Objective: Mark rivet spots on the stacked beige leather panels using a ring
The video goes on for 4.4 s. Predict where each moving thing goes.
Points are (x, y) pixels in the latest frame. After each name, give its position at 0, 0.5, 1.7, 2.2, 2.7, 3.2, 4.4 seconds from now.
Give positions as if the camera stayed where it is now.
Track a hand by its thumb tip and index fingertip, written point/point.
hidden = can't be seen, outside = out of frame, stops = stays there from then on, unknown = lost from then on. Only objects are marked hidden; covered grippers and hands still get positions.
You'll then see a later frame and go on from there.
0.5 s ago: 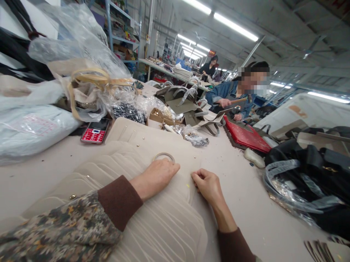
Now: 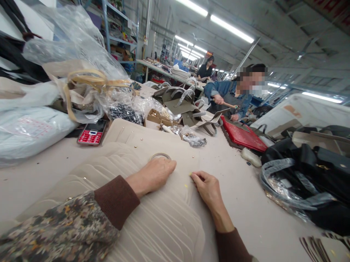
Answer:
thin tape roll ring: (161, 160) (171, 162) (164, 156) (167, 158) (172, 160) (172, 162) (160, 159)
left hand: (170, 170)/(171, 173) (179, 169)/(180, 172) (171, 165)/(176, 165) (170, 167)/(176, 169) (176, 174)/(186, 157) (179, 178)/(188, 163) (167, 170)/(169, 174)
right hand: (193, 174)/(191, 177) (192, 186)/(189, 192) (195, 177)/(190, 170) (196, 174)/(192, 165) (194, 172)/(191, 166) (186, 178)/(180, 177) (186, 174)/(186, 178)

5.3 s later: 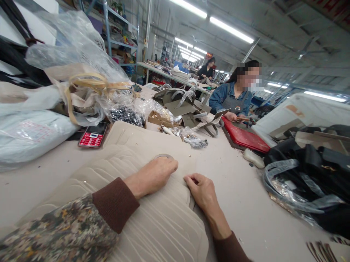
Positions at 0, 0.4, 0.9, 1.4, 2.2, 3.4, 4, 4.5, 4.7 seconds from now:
thin tape roll ring: (163, 160) (170, 167) (172, 171) (169, 163) (160, 158) (171, 163) (172, 161) (162, 157) (162, 157)
left hand: (172, 170)/(174, 174) (178, 176)/(189, 163) (180, 177)/(182, 177) (177, 169)/(176, 173) (169, 167)/(170, 170) (180, 176)/(188, 163) (180, 170)/(180, 174) (169, 168)/(171, 170) (169, 168)/(171, 170)
right hand: (187, 178)/(185, 183) (190, 176)/(186, 172) (189, 179)/(183, 179) (192, 171)/(192, 175) (192, 172)/(193, 173) (187, 175)/(181, 173) (190, 168)/(189, 172) (187, 169)/(188, 174) (186, 170)/(187, 174)

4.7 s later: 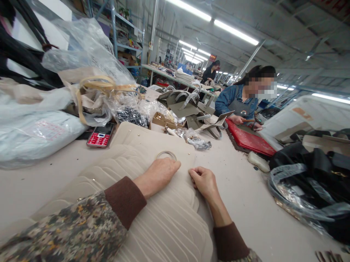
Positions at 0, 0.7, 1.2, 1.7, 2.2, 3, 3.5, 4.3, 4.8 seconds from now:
thin tape roll ring: (166, 158) (167, 157) (173, 161) (174, 164) (165, 158) (143, 159) (150, 153) (149, 156) (160, 152)
left hand: (173, 168)/(175, 171) (175, 167)/(176, 171) (182, 170)/(188, 163) (181, 171)/(181, 173) (173, 164)/(173, 167) (144, 171)/(152, 172) (151, 164)/(159, 165) (154, 168)/(157, 170) (160, 164)/(168, 164)
right hand: (189, 171)/(190, 175) (189, 173)/(187, 179) (191, 171)/(188, 165) (188, 174)/(183, 174) (192, 168)/(190, 170) (172, 201)/(167, 203) (168, 219)/(160, 224) (186, 191)/(183, 193) (195, 178)/(193, 178)

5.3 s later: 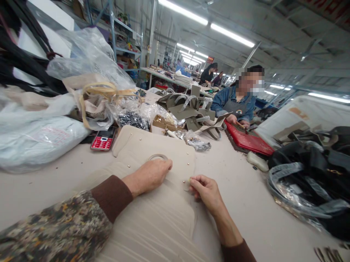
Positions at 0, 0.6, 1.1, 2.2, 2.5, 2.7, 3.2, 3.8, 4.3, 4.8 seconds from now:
right hand: (190, 179)/(189, 182) (184, 180)/(182, 181) (186, 182)/(182, 184) (189, 180)/(185, 181) (190, 180)/(181, 177) (192, 181)/(184, 179) (189, 184)/(182, 181) (185, 185)/(181, 185) (185, 183)/(183, 189) (188, 182)/(183, 180)

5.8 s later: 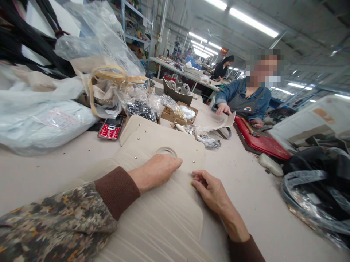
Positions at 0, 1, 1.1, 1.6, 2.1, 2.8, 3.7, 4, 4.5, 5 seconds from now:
thin tape roll ring: (166, 154) (168, 158) (168, 158) (175, 163) (177, 164) (167, 160) (166, 160) (166, 161) (180, 167) (179, 165)
left hand: (175, 167)/(174, 170) (175, 168)/(175, 172) (177, 168)/(176, 171) (183, 176)/(194, 163) (186, 175)/(185, 177) (176, 174)/(176, 178) (174, 174)/(175, 177) (174, 174)/(176, 177) (186, 171)/(190, 174) (187, 175)/(194, 170)
right hand: (195, 181)/(192, 175) (204, 171)/(200, 167) (204, 171)/(201, 167) (194, 177)/(189, 172) (195, 179)/(190, 182) (189, 180)/(191, 187) (193, 179)/(192, 180) (190, 180)/(187, 183) (189, 183)/(190, 195) (197, 176)/(189, 177)

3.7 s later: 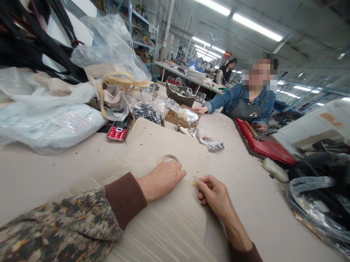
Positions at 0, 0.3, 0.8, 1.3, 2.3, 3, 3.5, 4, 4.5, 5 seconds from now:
thin tape roll ring: (170, 162) (170, 162) (184, 168) (183, 166) (177, 160) (178, 161) (178, 160) (180, 160) (185, 162) (185, 167)
left hand: (178, 175)/(179, 178) (178, 175)/(179, 179) (190, 173)/(193, 176) (191, 177)/(198, 172) (182, 172)/(185, 175) (185, 172)/(188, 175) (184, 172)/(186, 175) (186, 170)/(189, 173) (192, 177)/(201, 165) (194, 175)/(193, 179)
right hand: (196, 181)/(196, 182) (194, 182)/(190, 185) (193, 185)/(193, 197) (200, 178)/(193, 179) (203, 174)/(201, 176) (198, 177)/(195, 181) (199, 180)/(197, 183) (193, 183)/(202, 202) (203, 177)/(198, 170) (199, 177)/(197, 180)

